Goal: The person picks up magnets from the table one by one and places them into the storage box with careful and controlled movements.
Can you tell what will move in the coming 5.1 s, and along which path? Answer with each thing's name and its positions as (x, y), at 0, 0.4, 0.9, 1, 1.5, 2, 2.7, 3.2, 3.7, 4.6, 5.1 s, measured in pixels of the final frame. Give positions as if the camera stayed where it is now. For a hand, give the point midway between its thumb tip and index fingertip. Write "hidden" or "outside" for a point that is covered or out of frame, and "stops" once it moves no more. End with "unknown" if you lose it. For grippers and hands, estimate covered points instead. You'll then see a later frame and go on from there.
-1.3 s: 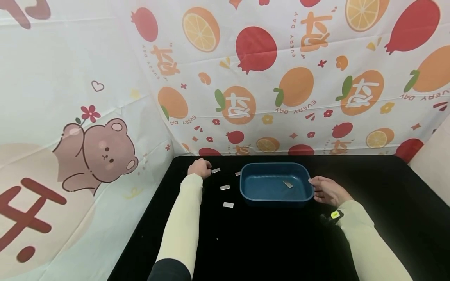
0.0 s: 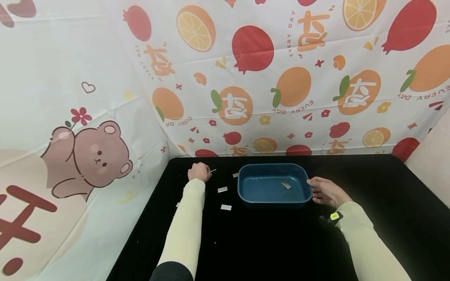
small flat silver magnet: (213, 171) (213, 171) (212, 172) (213, 172) (209, 168) (210, 164) (209, 166) (215, 168) (230, 174) (248, 180) (250, 182)
left hand: (198, 175) (198, 175) (197, 176) (197, 175) (195, 173) (195, 169) (194, 169) (200, 171) (214, 177) (232, 182) (236, 183)

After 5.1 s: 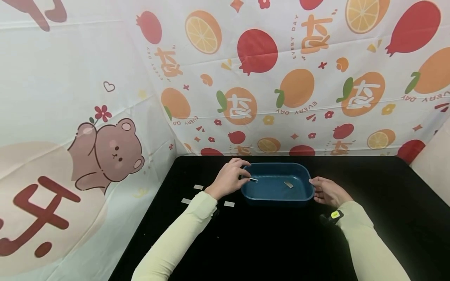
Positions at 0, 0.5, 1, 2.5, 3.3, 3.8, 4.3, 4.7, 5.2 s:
small flat silver magnet: (253, 180) (257, 181) (259, 183) (261, 187) (266, 188) (266, 196) stops
left hand: (239, 180) (243, 181) (247, 181) (249, 187) (255, 185) (254, 179) (249, 173) (244, 168) (228, 159)

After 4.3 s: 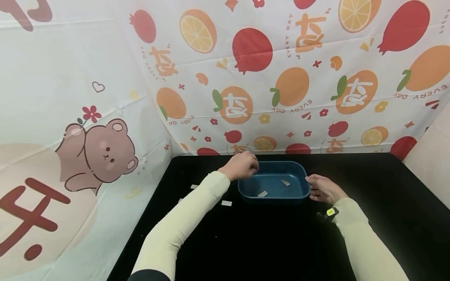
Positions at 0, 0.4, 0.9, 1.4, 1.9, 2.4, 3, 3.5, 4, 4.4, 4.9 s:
left hand: (246, 172) (240, 167) (225, 158) (211, 163) (213, 167) (221, 170) (226, 172) stops

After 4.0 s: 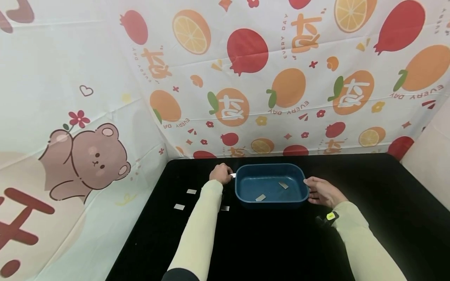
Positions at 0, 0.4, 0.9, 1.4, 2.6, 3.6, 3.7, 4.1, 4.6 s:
small flat silver magnet: (233, 175) (233, 175) (233, 174) (232, 170) (223, 173) (230, 173) (231, 173) (231, 173) (235, 172)
left hand: (220, 178) (221, 178) (220, 178) (217, 172) (207, 176) (214, 176) (215, 176) (215, 175) (220, 174)

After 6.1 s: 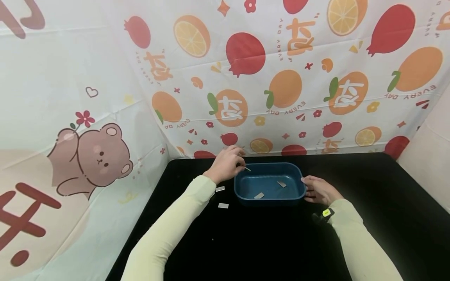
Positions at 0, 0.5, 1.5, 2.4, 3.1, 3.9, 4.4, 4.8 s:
small flat silver magnet: (247, 169) (250, 168) (256, 170) (257, 173) (261, 175) (262, 178) stops
left hand: (234, 168) (237, 168) (244, 170) (245, 171) (248, 173) (250, 177) stops

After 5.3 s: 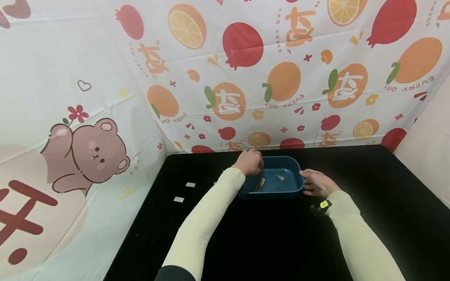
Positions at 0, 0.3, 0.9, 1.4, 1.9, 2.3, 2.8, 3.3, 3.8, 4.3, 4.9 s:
left hand: (249, 171) (247, 170) (243, 170) (239, 169) (231, 166) (223, 166) (212, 168) (202, 169) (185, 173) (177, 179) (176, 183)

